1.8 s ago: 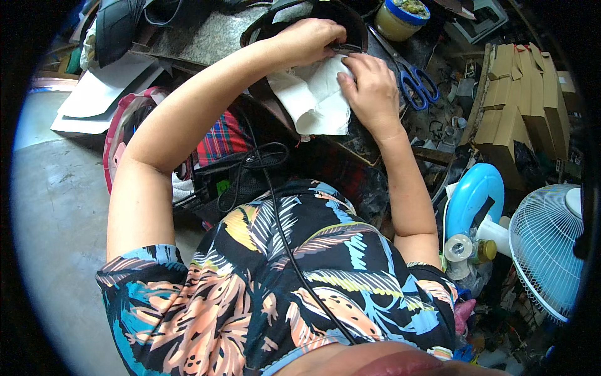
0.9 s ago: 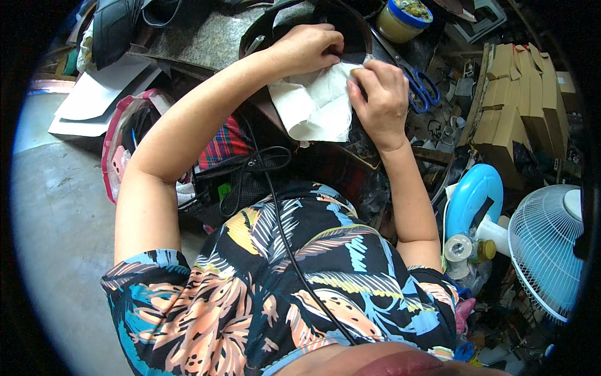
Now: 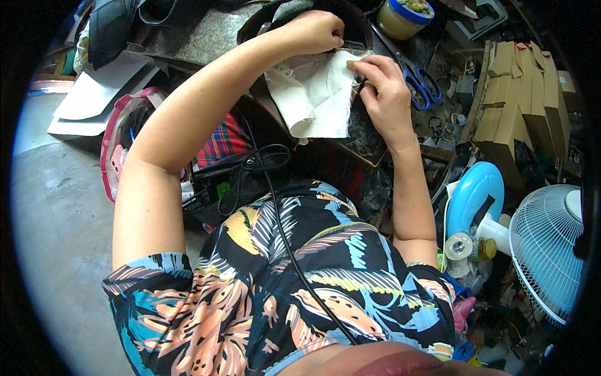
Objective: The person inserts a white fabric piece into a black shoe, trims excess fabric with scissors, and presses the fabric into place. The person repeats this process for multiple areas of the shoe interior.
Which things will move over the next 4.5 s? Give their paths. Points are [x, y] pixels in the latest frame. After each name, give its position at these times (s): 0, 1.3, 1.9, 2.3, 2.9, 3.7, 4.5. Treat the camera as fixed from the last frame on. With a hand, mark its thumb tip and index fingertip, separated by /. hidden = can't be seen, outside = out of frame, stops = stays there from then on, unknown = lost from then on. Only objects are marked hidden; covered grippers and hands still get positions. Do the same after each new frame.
right hand: [367, 81]/[357, 64] [382, 55]/[381, 46] [342, 60]/[348, 60] [358, 54]/[367, 62] [363, 58]/[372, 62] [351, 77]/[347, 61] [351, 79]/[346, 66]

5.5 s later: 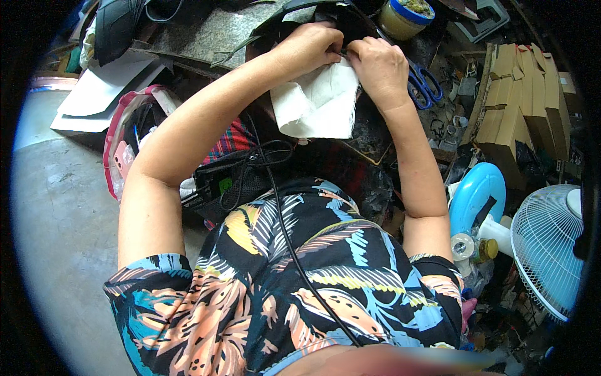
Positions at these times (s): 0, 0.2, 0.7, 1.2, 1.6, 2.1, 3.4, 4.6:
black shoe: [312, 36] [313, 39] [314, 38] [313, 42] [318, 33] [318, 33] [318, 33] [308, 21]
white fabric piece: [317, 99] [317, 101] [317, 101] [312, 104] [305, 92] [305, 92] [305, 92] [356, 58]
left hand: [336, 57]/[339, 43] [338, 61]/[344, 51] [339, 57]/[345, 48] [332, 68]/[343, 61] [391, 20]/[393, 9] [421, 10]/outside [424, 2]/outside outside
right hand: [350, 52]/[354, 47] [353, 49]/[355, 46] [364, 67]/[359, 62] [354, 83]/[357, 66] [406, 27]/[448, 9] [386, 30]/[424, 10] [446, 29]/[432, 13] [480, 187]/[494, 185]

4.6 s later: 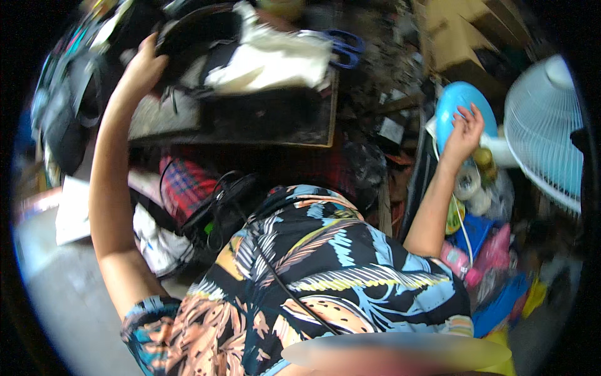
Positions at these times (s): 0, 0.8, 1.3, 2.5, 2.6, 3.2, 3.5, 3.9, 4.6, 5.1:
black shoe: [211, 52] [231, 47] [226, 63] [243, 67] stops
white fabric piece: [272, 58] [272, 55] [282, 65] [287, 108] [288, 107] [284, 108] stops
left hand: [160, 55]/[155, 32] [230, 38]/[240, 24] [232, 60]/[237, 35] [267, 65]/[263, 52] [270, 65]/[264, 53] [271, 57]/[269, 50] [257, 48]/[252, 49] [258, 47]/[253, 47] [257, 50]/[251, 50] [262, 49]/[258, 46]
right hand: [457, 113]/[470, 103] [259, 29]/[248, 5] [303, 34]/outside [293, 60]/[296, 20] [295, 60]/[299, 20] [290, 70]/[289, 30] [291, 70]/[281, 55] [292, 71]/[278, 60] [272, 82]/[273, 54] [279, 80]/[281, 61]

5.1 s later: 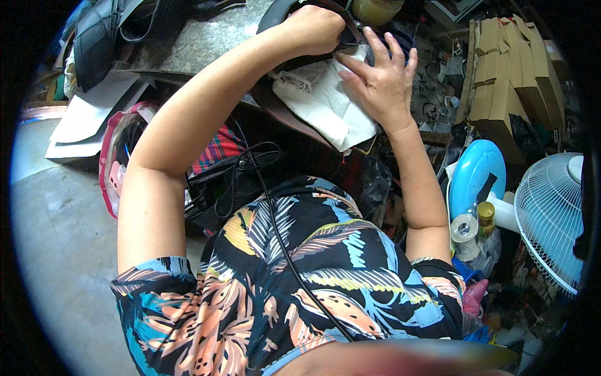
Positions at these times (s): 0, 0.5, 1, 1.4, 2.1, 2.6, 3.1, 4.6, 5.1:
black shoe: [305, 42] [306, 42] [305, 42] [308, 42] [309, 46] [307, 44] [307, 44] [321, 29] [312, 36]
white fabric piece: [326, 100] [329, 101] [331, 101] [337, 100] [338, 102] [340, 105] [341, 105] [349, 71] [347, 76]
left hand: [331, 37]/[328, 33] [320, 52]/[327, 46] [322, 66]/[337, 54] [320, 68]/[334, 57] [322, 68]/[336, 56] [321, 71]/[338, 59] [325, 74]/[344, 57] [295, 73]/[301, 66] [293, 89]/[299, 76]
right hand: [341, 73]/[348, 57] [346, 70]/[359, 58] [349, 71]/[363, 59] [367, 73]/[377, 61] [371, 55]/[369, 5] [375, 58]/[378, 13] [391, 58]/[415, 21] [359, 61]/[340, 41] [346, 67]/[346, 46]

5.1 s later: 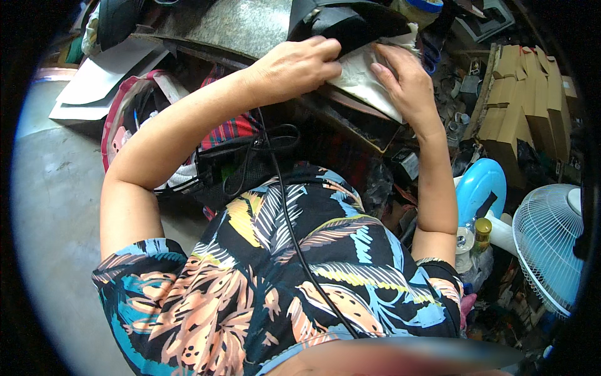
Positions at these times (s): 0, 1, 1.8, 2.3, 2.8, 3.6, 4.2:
black shoe: [346, 30] [332, 33] [335, 33] [335, 34] [333, 33] [324, 34] [335, 28]
white fabric piece: [374, 75] [376, 75] [375, 75] [377, 78] [380, 82] [380, 88] [387, 79]
blue-handled scissors: [428, 55] [428, 55] [428, 55] [428, 55] [428, 55] [428, 55] [450, 82]
left hand: [318, 78]/[327, 66] [296, 63]/[310, 46] [316, 78]/[316, 60] [313, 69]/[308, 61] [317, 63]/[312, 59] [324, 70]/[327, 49] [344, 53]/[341, 45]
right hand: [374, 66]/[376, 46] [331, 103]/[332, 76] [372, 54]/[364, 56] [372, 53]/[369, 57] [352, 85]/[350, 77] [433, 57]/[426, 51] [449, 109]/[450, 95]

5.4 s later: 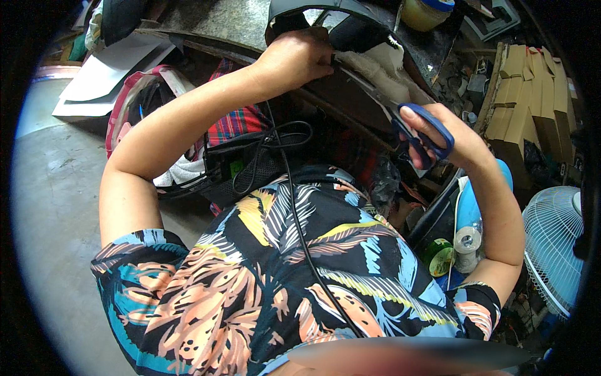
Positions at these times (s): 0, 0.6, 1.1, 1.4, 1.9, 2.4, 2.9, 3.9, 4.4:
right hand: [398, 103]/[405, 143] [401, 115]/[420, 140] [391, 116]/[411, 137] [390, 122]/[403, 136] [411, 109]/[409, 143] [404, 106]/[404, 142] [396, 104]/[401, 139] [407, 108]/[404, 139] [403, 105]/[403, 137]

